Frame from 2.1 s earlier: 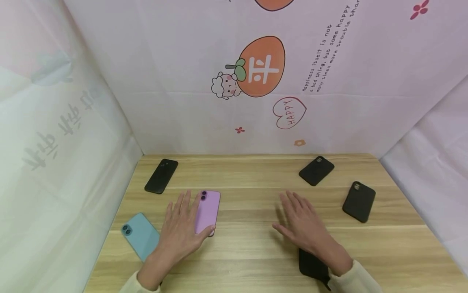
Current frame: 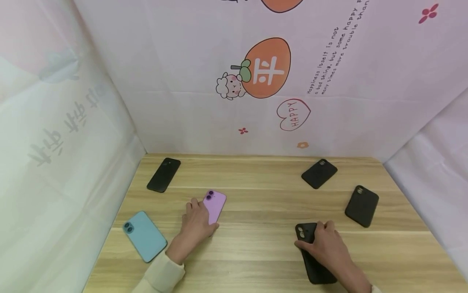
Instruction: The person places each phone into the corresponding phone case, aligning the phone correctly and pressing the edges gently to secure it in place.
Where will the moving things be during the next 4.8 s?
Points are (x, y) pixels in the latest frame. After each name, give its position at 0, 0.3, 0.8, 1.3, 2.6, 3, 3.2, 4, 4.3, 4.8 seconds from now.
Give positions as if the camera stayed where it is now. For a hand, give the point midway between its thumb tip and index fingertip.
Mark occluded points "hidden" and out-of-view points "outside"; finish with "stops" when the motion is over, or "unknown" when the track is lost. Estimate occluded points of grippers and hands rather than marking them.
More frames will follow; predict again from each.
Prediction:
pink phone: (210, 212) (211, 211) (213, 209) (214, 210) (216, 204) (224, 213) (227, 215) (234, 219) (236, 221) (238, 222)
black phone case: (315, 252) (316, 252) (316, 251) (317, 251) (305, 235) (288, 221) (280, 216) (248, 209) (240, 211) (237, 213)
left hand: (214, 216) (216, 215) (217, 214) (218, 212) (222, 201) (230, 206) (233, 208) (244, 207) stops
right hand: (313, 236) (312, 234) (312, 232) (315, 231) (304, 222) (291, 206) (283, 200) (253, 194) (246, 196) (244, 195)

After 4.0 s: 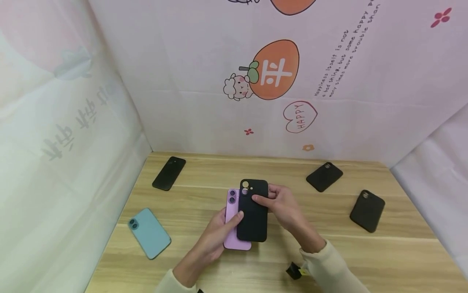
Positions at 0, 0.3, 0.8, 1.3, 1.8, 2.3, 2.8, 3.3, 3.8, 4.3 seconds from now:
black phone case: (253, 210) (244, 211) (242, 214) (243, 215) (245, 218) (244, 223) stops
left hand: (248, 208) (250, 209) (249, 210) (251, 214) (253, 215) stops
right hand: (257, 195) (250, 197) (248, 196) (252, 187) (248, 189) (246, 192) (244, 192) (249, 193) (251, 194) (252, 195)

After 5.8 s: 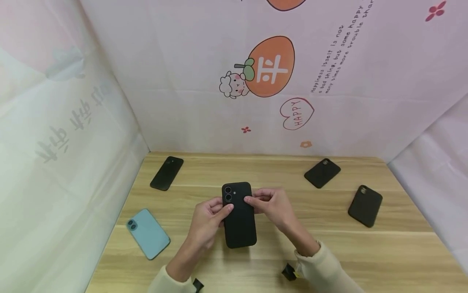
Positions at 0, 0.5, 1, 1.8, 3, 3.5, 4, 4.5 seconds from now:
pink phone: (239, 215) (235, 210) (239, 220) (244, 232) (239, 215) (240, 215) (240, 214) (235, 212)
black phone case: (239, 215) (235, 210) (239, 220) (244, 232) (239, 215) (240, 215) (240, 214) (235, 212)
left hand: (238, 203) (234, 200) (234, 201) (242, 218) (231, 205) (231, 204) (231, 204) (226, 201)
right hand: (250, 200) (248, 214) (254, 222) (254, 227) (265, 204) (266, 204) (264, 204) (262, 213)

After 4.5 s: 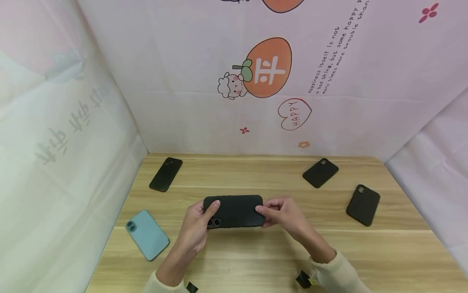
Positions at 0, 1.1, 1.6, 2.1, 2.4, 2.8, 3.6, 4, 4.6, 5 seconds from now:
pink phone: (234, 212) (234, 211) (234, 211) (235, 216) (241, 225) (243, 233) (243, 222) (243, 213) (243, 221) (242, 225)
black phone case: (234, 212) (234, 211) (234, 211) (235, 216) (241, 225) (243, 233) (243, 222) (243, 213) (243, 221) (242, 225)
left hand: (225, 201) (226, 201) (226, 201) (229, 205) (238, 212) (243, 219) (241, 209) (238, 208) (240, 215) (240, 219)
right hand: (261, 212) (260, 225) (263, 226) (263, 223) (255, 219) (252, 228) (255, 220) (256, 215) (256, 224) (255, 228)

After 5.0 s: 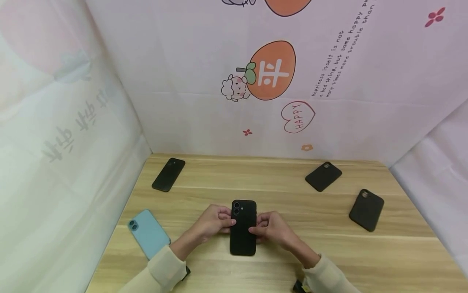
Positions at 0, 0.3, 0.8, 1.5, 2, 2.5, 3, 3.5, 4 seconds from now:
left hand: (241, 221) (241, 221) (239, 225) (238, 224) (240, 224) (222, 212) (174, 208) (142, 226) (146, 228)
right hand: (256, 231) (256, 230) (256, 227) (256, 229) (257, 230) (278, 215) (333, 196) (369, 204) (376, 205)

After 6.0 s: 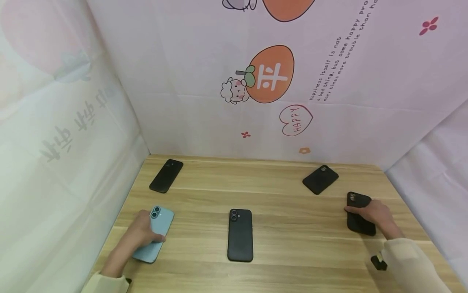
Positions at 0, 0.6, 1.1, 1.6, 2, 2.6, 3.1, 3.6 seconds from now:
light blue phone: (154, 234) (149, 229) (157, 223) (173, 221) (187, 220) (208, 220) (220, 219) (228, 221)
black phone case: (361, 213) (361, 214) (357, 215) (340, 210) (316, 207) (287, 206) (263, 208) (247, 210)
left hand: (159, 227) (154, 217) (166, 213) (182, 210) (195, 207) (215, 206) (227, 204) (229, 199)
right hand: (365, 209) (365, 211) (366, 212) (342, 209) (321, 203) (293, 204) (266, 205) (251, 204)

